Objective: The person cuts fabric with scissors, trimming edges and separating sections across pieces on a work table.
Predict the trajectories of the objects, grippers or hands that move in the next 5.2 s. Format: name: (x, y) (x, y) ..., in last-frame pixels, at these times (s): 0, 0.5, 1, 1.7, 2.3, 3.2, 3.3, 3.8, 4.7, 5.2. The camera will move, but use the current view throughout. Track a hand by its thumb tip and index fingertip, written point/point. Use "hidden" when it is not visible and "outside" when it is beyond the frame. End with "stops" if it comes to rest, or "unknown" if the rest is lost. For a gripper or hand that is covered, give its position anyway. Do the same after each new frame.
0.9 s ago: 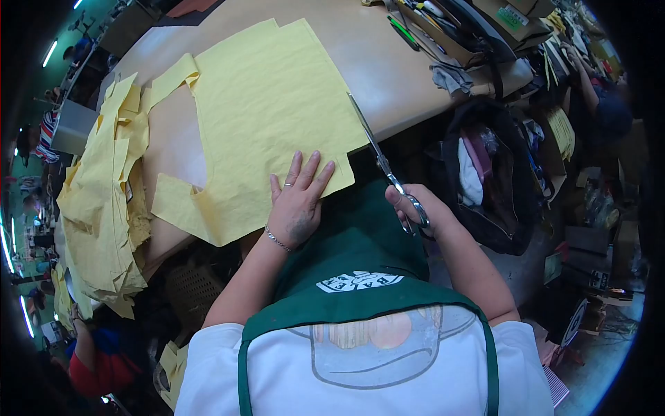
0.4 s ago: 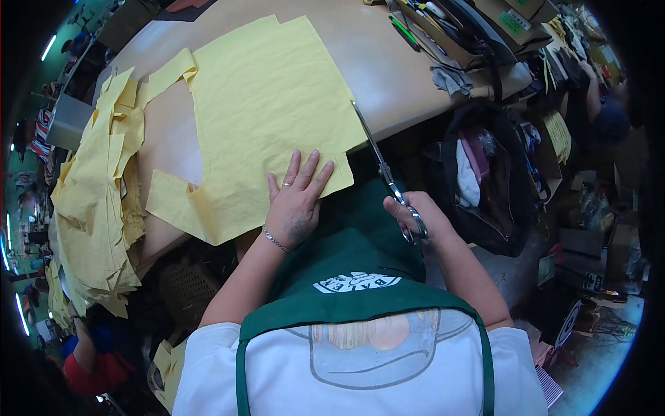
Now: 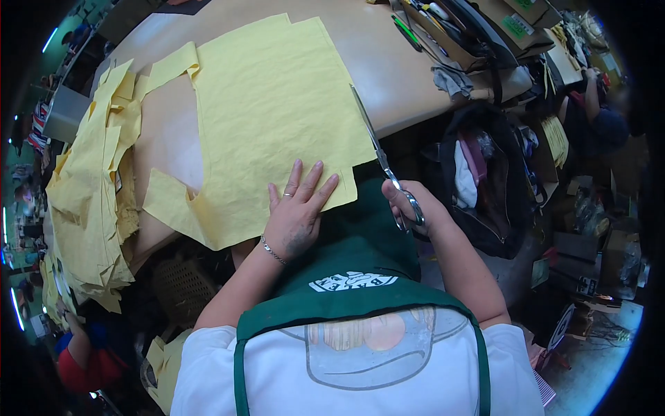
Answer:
metal scissors: (383, 161) (384, 167) (378, 148) (382, 159) (371, 144) (366, 131) (364, 131) (367, 139) (363, 126) (350, 103)
yellow fabric panel with notched corners: (276, 125) (277, 126) (279, 129) (277, 132) (277, 139) (274, 143) (274, 143) (273, 146) (270, 150) (269, 155)
left hand: (311, 209)/(335, 179) (310, 210)/(336, 180) (308, 223)/(336, 193) (303, 228)/(333, 198) (301, 243)/(332, 214) (296, 251)/(328, 224) (296, 252)/(327, 224) unknown
right hand: (383, 184)/(394, 207) (379, 192)/(395, 216) (377, 168)/(391, 196) (378, 180)/(395, 206) (371, 159)/(385, 192) (364, 144)/(379, 177) (363, 145)/(380, 177) (359, 157)/(382, 185) (352, 139)/(371, 170) (348, 109)/(365, 146)

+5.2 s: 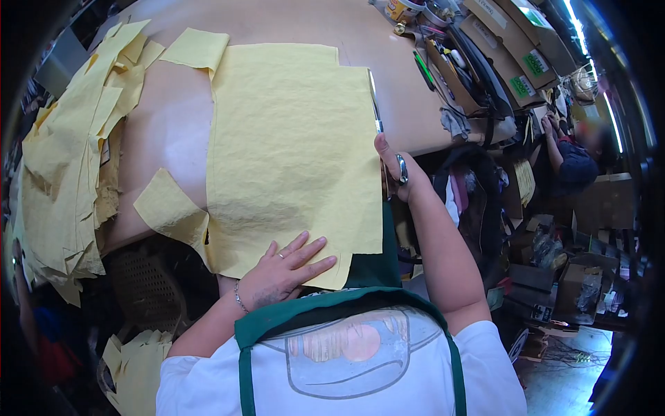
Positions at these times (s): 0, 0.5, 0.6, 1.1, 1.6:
metal scissors: (379, 127) (376, 118) (375, 115) (374, 119) (388, 111)
left hand: (301, 287)/(334, 261) (302, 294)/(330, 265) (301, 296)/(328, 266) (297, 297)/(321, 266) (291, 296)/(315, 264)
right hand: (380, 133)/(381, 169) (373, 122)/(379, 158) (374, 117)/(379, 154) (371, 121)/(379, 158) (372, 117)/(385, 145)

